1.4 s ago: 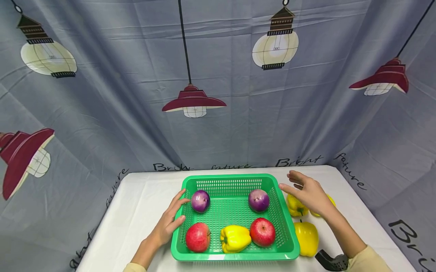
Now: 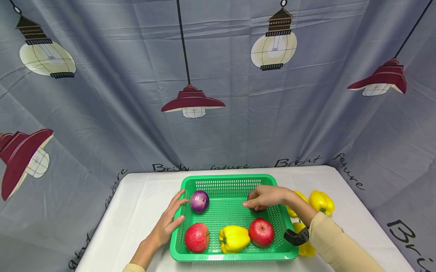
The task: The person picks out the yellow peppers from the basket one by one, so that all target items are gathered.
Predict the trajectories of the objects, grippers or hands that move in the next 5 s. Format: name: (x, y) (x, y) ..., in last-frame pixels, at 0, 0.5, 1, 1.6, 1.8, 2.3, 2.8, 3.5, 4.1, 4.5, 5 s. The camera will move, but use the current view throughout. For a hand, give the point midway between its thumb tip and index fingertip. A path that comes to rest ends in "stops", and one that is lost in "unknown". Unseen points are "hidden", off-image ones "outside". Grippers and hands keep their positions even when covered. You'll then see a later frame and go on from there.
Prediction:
yellow bell pepper: (234, 239) (234, 239) (234, 239) (235, 239) (234, 239) (235, 239) (236, 235) (249, 213) (259, 213) (270, 207) (287, 209)
right hand: (255, 208) (249, 216) (242, 227) (241, 230) (239, 229) (238, 236) (241, 231) (260, 211) (269, 213) (278, 205) (298, 205)

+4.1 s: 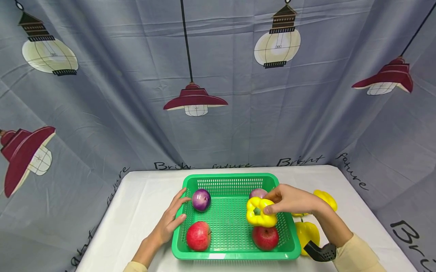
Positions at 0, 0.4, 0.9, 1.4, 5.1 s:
yellow bell pepper: (262, 212) (273, 206) (289, 208) (309, 210) (334, 237)
right hand: (271, 212) (280, 204) (301, 205) (324, 207) (350, 233)

